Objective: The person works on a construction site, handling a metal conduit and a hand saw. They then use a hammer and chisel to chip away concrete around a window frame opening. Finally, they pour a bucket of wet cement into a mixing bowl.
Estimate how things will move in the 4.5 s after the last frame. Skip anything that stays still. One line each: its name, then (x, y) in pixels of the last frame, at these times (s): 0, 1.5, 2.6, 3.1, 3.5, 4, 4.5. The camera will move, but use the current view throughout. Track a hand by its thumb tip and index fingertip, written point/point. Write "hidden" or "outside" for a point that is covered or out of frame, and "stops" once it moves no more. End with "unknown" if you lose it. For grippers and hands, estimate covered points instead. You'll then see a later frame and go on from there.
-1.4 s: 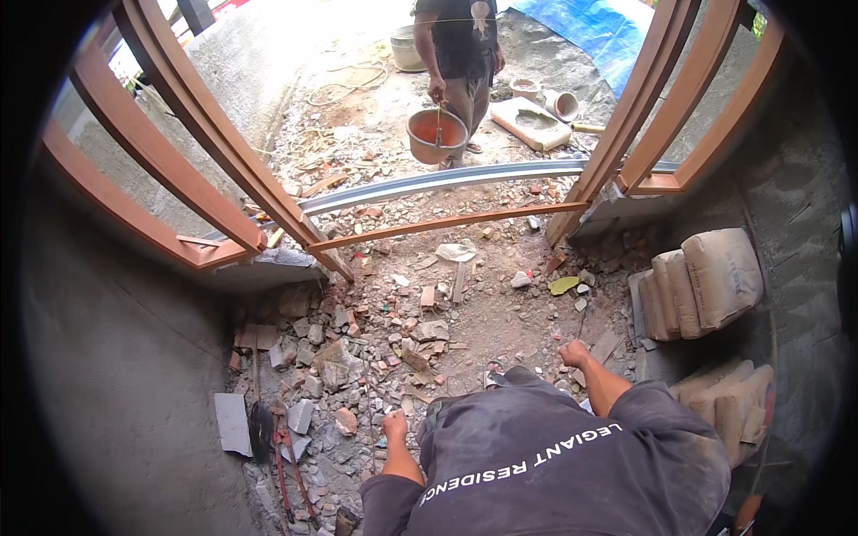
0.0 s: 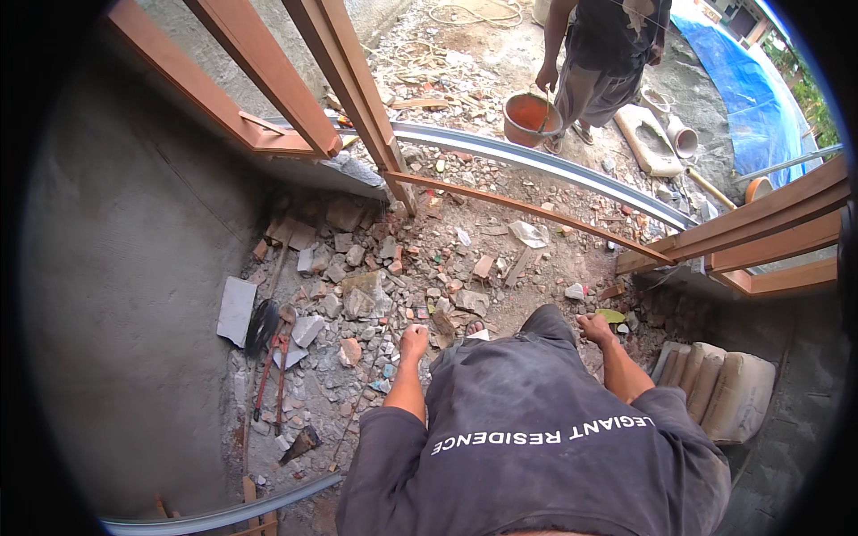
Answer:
left hand: (424, 326)/(423, 327) (410, 334)/(407, 336) (504, 296)/(496, 297) (510, 326)/(501, 323) (506, 317)/(498, 316) (481, 308)/(473, 309) (561, 252)/(553, 258)
right hand: (576, 318)/(579, 322) (571, 316)/(573, 326) (602, 391)/(598, 399) (622, 389)/(617, 395) (615, 398)/(611, 406) (614, 367)/(611, 374) (624, 326)/(623, 334)

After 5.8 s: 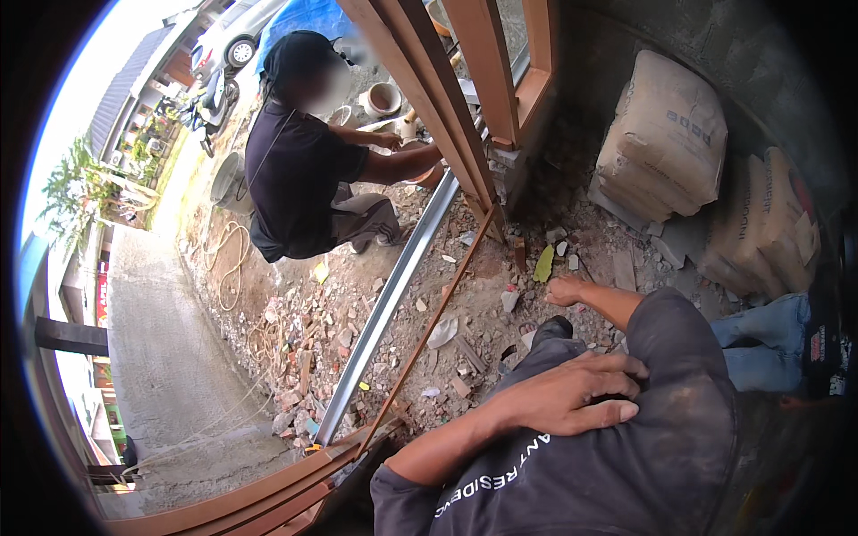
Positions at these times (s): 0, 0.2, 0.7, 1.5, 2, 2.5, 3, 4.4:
left hand: (625, 414)/(622, 395) (635, 403)/(628, 387) (604, 397)/(604, 393) outside outside outside outside outside
right hand: (547, 301)/(555, 296) (561, 306)/(570, 302) (554, 304)/(562, 298) (497, 468)/(497, 457) (463, 507)/(462, 489) outside outside/(436, 533) outside

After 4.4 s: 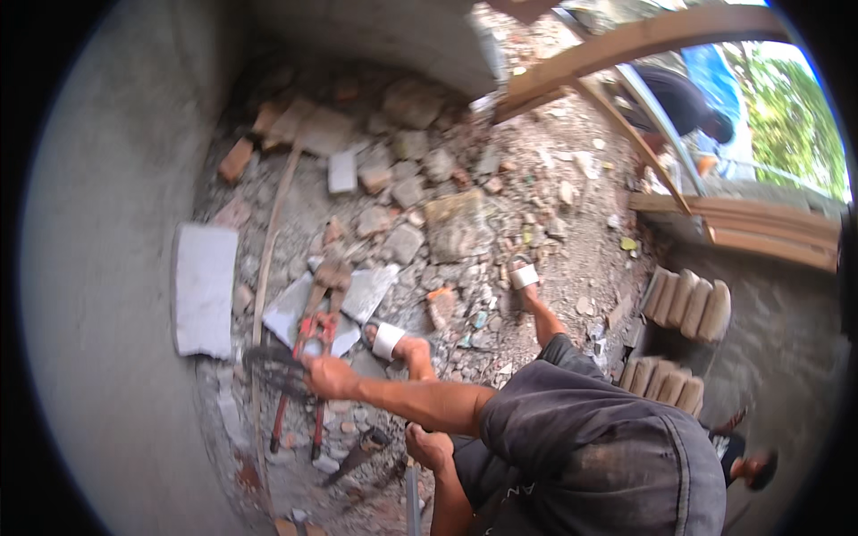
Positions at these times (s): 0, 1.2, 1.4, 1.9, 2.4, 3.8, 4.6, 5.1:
bundle of dark tie wire: (279, 368) (679, 281) (687, 277) (697, 252) (707, 238) (753, 268) (773, 203) (725, 179)
left hand: (432, 424)/(422, 427) (680, 338)/(680, 315) (702, 320)/(685, 305) (710, 263)/(696, 275) (723, 246)/(708, 258) (754, 272)/(742, 261) (744, 238)/(747, 232) (710, 224)/(707, 221)
right hand: (310, 377)/(311, 366) (693, 315)/(690, 311) (699, 310)/(695, 306) (708, 282)/(703, 278) (716, 269)/(714, 262) (750, 287)/(747, 280) (778, 234)/(773, 226) (740, 197)/(720, 181)

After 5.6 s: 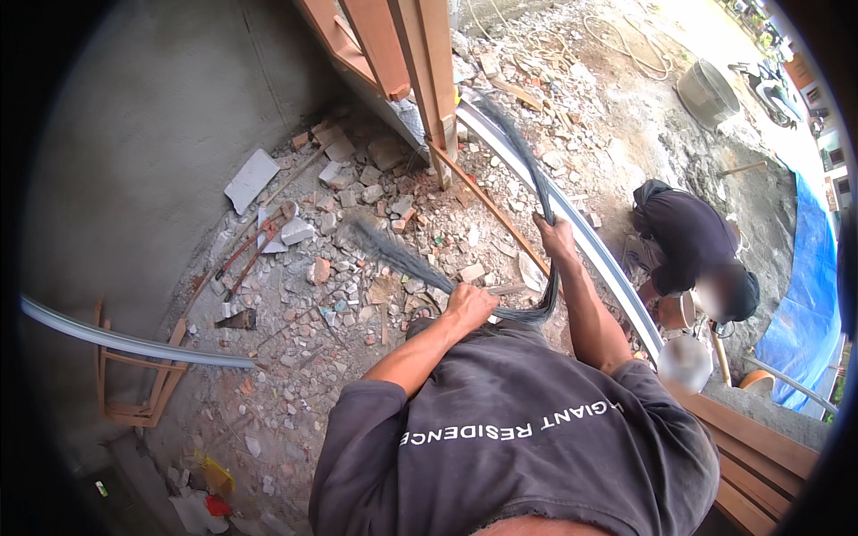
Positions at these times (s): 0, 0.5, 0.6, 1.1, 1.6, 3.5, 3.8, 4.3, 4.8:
bundle of dark tie wire: (534, 314) (587, 291) (588, 283) (569, 257) (551, 212) (533, 200) stops
left hand: (484, 304)/(486, 305) (547, 262)/(545, 264) (546, 253)/(544, 256) (526, 237)/(534, 237) (490, 245)/(482, 232) (320, 338)/(323, 342) (338, 326)/(338, 328) (349, 383)/(350, 384) (337, 323)/(338, 321)
right hand: (532, 218)/(540, 230) (594, 205)/(599, 216) (593, 200)/(600, 210) (567, 192)/(573, 201) (561, 185)/(569, 190) (461, 293)/(472, 292) (481, 327)/(488, 326) (507, 394)/(511, 400) (448, 411)/(451, 408)

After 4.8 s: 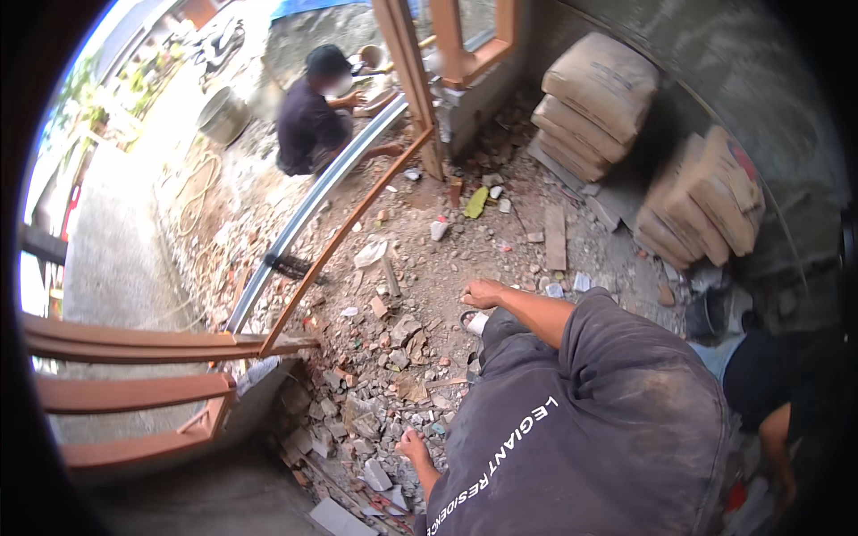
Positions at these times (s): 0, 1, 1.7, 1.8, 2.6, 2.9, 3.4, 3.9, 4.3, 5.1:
hand saw with orange handle: hidden hidden (719, 269) (719, 269) (719, 269) (719, 269) (715, 269) (753, 308) (755, 328) (580, 352)
left hand: (411, 432)/(414, 431) (417, 369)/(416, 370) (665, 265)/(659, 255) (679, 257)/(674, 246) (744, 211)/(740, 189) (749, 211)/(741, 188) (751, 210)/(742, 186) (749, 218)/(749, 190) (709, 337)/(705, 318) (565, 497)/(562, 497)
right hand: (463, 304)/(467, 302) (594, 376)/(593, 378) (684, 396)/(677, 400) (686, 394)/(680, 398) (721, 305)/(718, 310) (718, 277)/(717, 280) (711, 272)/(714, 265) (748, 316)/(752, 315) (751, 342)/(755, 338) (615, 347)/(615, 332)

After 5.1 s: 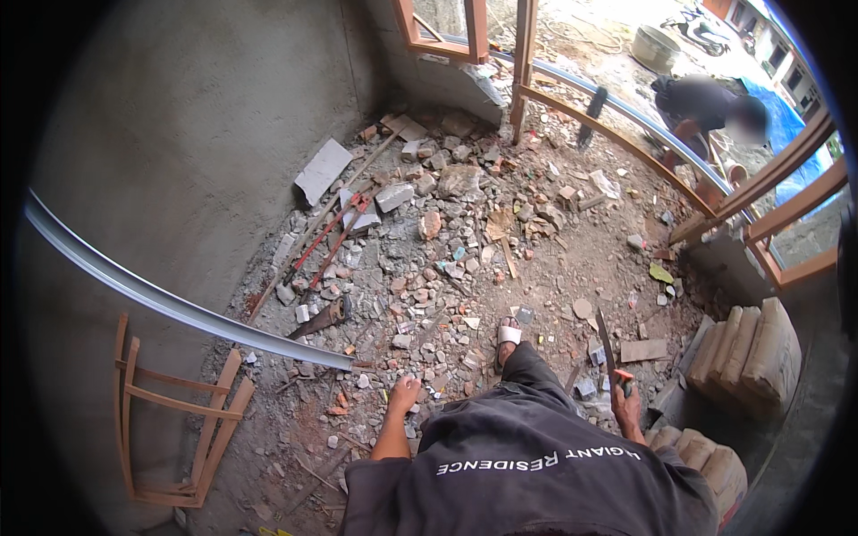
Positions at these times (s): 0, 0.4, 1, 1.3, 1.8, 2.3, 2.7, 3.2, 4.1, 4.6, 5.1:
hand saw with orange handle: (610, 355) (529, 164) (408, 99) (395, 84) (381, 70) (377, 48) (374, 50) (370, 56) (378, 65) stops
left hand: (418, 382)/(411, 383) (400, 354)/(398, 362) (297, 218)/(301, 225) (305, 244)/(307, 253) (315, 163)/(317, 172) (372, 61)/(372, 73) (361, 62)/(362, 68) (354, 66)/(352, 70) (354, 76)/(354, 78) (356, 76)/(355, 78) (357, 70)/(357, 73)
right hand: (618, 390)/(625, 391) (566, 212)/(570, 215) (427, 110)/(437, 121) (409, 93)/(419, 101) (397, 72)/(401, 82) (391, 51)/(385, 61) (373, 60)/(365, 76) (360, 72)/(359, 77) (362, 83)/(364, 86) stops

